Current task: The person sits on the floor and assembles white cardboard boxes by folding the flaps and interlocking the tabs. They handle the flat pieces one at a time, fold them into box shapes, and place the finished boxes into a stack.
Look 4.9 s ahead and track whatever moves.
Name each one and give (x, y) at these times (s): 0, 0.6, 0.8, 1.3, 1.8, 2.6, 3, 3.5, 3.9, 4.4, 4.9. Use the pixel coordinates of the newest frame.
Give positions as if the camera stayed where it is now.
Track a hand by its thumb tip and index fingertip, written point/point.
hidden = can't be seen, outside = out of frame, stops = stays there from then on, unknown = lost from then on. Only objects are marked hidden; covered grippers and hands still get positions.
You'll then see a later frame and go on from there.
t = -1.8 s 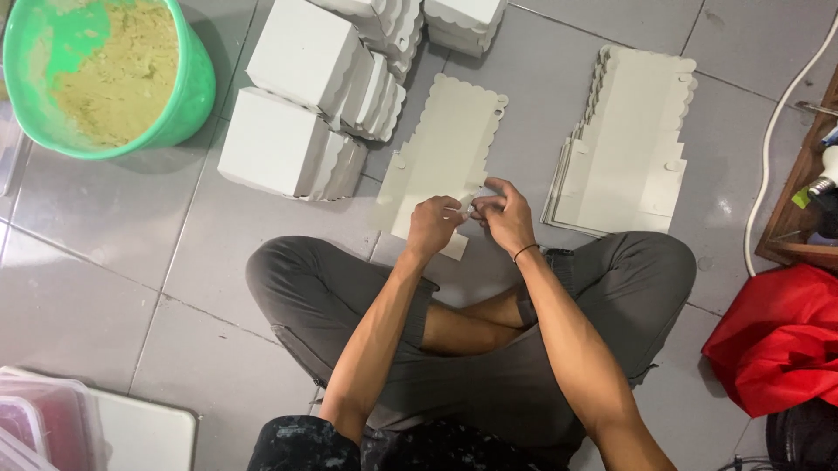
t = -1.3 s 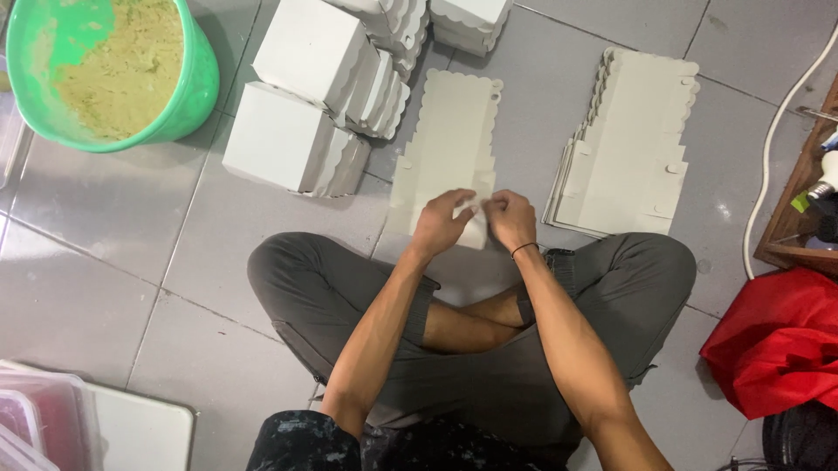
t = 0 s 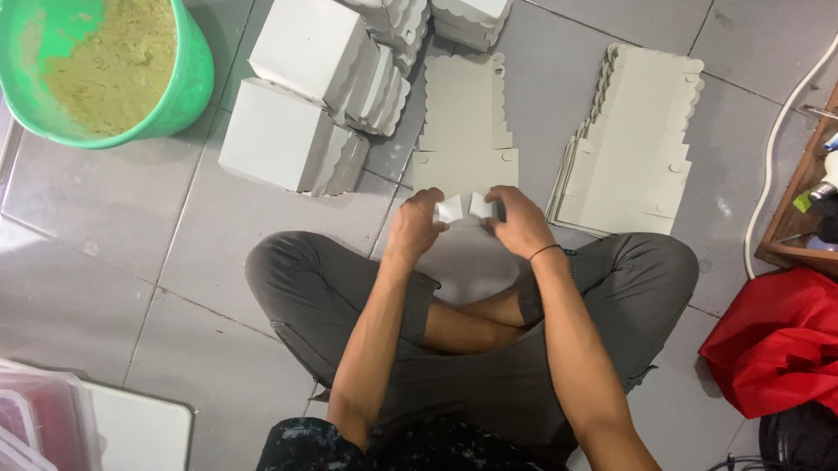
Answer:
white scalloped cardboard box: (467, 141) (467, 138) (471, 135) (477, 136) (477, 136) (491, 143) (485, 148) (456, 149) (457, 145) (458, 132) (458, 129)
left hand: (441, 228)/(440, 201) (443, 200)/(422, 180) (438, 189)/(417, 182) (456, 199)/(441, 178) (457, 197)/(443, 179) (477, 209)/(462, 198) (460, 211)/(451, 211) (411, 205)/(413, 207) (421, 200)/(415, 187) (479, 204)/(477, 193) (485, 201)/(479, 188)
right hand: (486, 221)/(487, 199) (448, 214)/(455, 197) (466, 201)/(468, 192) (466, 204)/(465, 188) (469, 204)/(465, 187) (474, 207)/(470, 199) (468, 213)/(461, 205) (514, 183)/(519, 169) (493, 208)/(494, 195) (485, 195)/(492, 181) (486, 196)/(491, 183)

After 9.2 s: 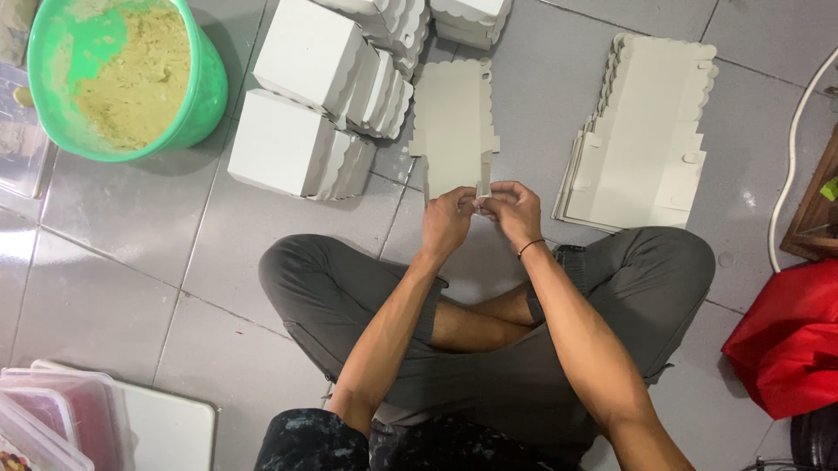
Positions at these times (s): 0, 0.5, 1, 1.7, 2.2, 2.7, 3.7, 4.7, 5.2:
white scalloped cardboard box: (454, 137) (453, 137) (451, 138) (453, 141) (456, 153) (494, 162) (510, 168) (515, 187) (517, 192)
left hand: (476, 202)/(478, 193) (479, 202)/(478, 196) (479, 205)/(479, 196) (475, 202)/(483, 196) (478, 212)/(486, 204) (468, 198)/(438, 161) (473, 203)/(468, 181) stops
right hand: (481, 202)/(487, 189) (485, 200)/(489, 191) (483, 199)/(484, 193) (480, 200)/(489, 194) (495, 211)/(500, 199) (517, 194)/(550, 176) (481, 197)/(494, 175) (488, 197)/(491, 193) (499, 198)/(494, 198)

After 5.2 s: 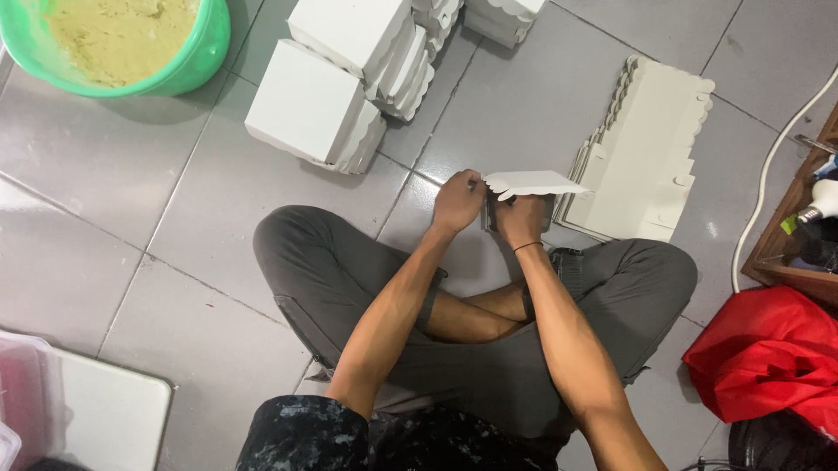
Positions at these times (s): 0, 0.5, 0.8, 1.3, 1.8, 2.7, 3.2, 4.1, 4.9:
white scalloped cardboard box: (526, 191) (525, 164) (528, 168) (527, 166) (524, 163) (533, 173) (520, 183) (482, 150) (471, 158)
left hand: (482, 183)/(482, 180) (483, 190)/(480, 188) (490, 182)/(486, 184) (491, 183)/(486, 185) (489, 183)/(482, 184) (493, 188)/(485, 183) (484, 191)/(475, 202) (486, 161)/(469, 165) (496, 180)/(496, 175)
right hand: (506, 195)/(502, 194) (497, 194)/(497, 180) (497, 194)/(496, 181) (491, 191)/(494, 183) (492, 187)/(487, 180) (495, 190)/(494, 187) (487, 199)/(479, 197) (505, 187)/(508, 176) (503, 180)/(512, 172)

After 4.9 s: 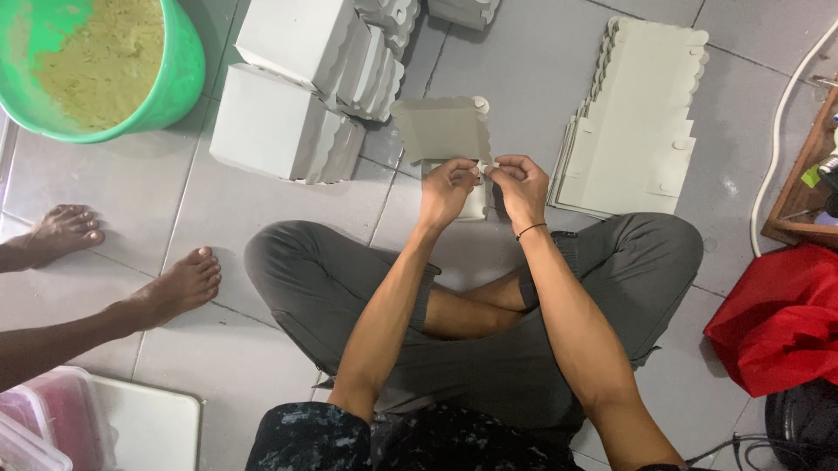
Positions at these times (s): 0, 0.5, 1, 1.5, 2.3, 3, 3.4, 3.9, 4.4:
white scalloped cardboard box: (449, 152) (449, 154) (447, 157) (450, 161) (456, 188) (458, 200) (459, 206) (458, 214) (469, 215)
left hand: (475, 171)/(476, 166) (478, 174)/(476, 167) (474, 173)/(472, 170) (465, 183)/(467, 181) (464, 158)/(470, 125) (457, 153)/(449, 121) (450, 156)/(464, 146) (437, 162)/(453, 154) (459, 172)/(486, 152)
right hand: (486, 170)/(495, 160) (485, 172)/(494, 163) (481, 174)/(484, 168) (474, 181)/(477, 179) (470, 179)/(477, 164) (477, 172)/(476, 159) (477, 172)/(476, 160) (478, 175)/(474, 162) (491, 166)/(486, 148)

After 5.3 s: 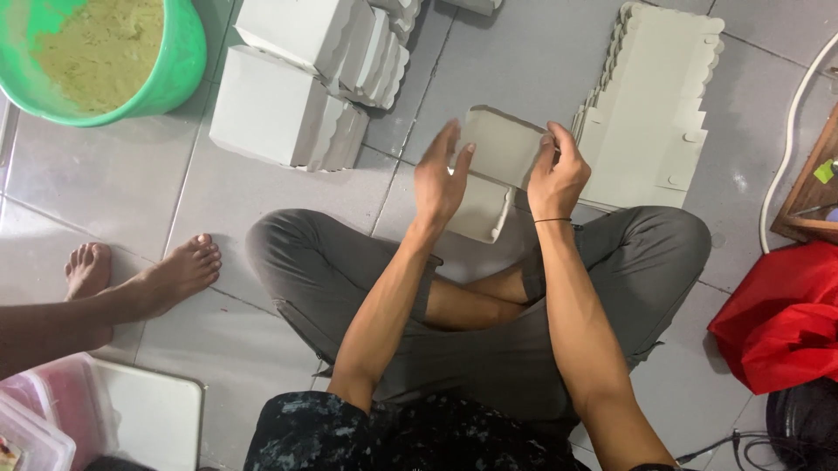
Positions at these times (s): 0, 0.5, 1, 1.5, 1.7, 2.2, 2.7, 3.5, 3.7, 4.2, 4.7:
white scalloped cardboard box: (490, 175) (498, 191) (498, 195) (501, 198) (496, 196) (496, 198) (494, 196) (500, 199) (500, 199) (499, 204) (493, 193)
left hand: (470, 145)/(455, 121) (475, 147)/(482, 125) (491, 159)/(492, 135) (497, 164)/(495, 135) (488, 154)/(486, 130) (487, 155)/(481, 127) (487, 155)/(481, 128) (494, 159)/(489, 147) (498, 165)/(492, 149) (497, 162)/(499, 147) (461, 153)/(472, 135)
right hand: (551, 141)/(551, 127) (543, 142)/(550, 123) (513, 150)/(513, 141) (507, 152)/(503, 147) (505, 151)/(501, 141) (502, 154)/(498, 143) (500, 155)/(496, 143) (500, 154)/(501, 148) (499, 158)/(501, 148) (493, 158)/(494, 148) (540, 143)/(551, 128)

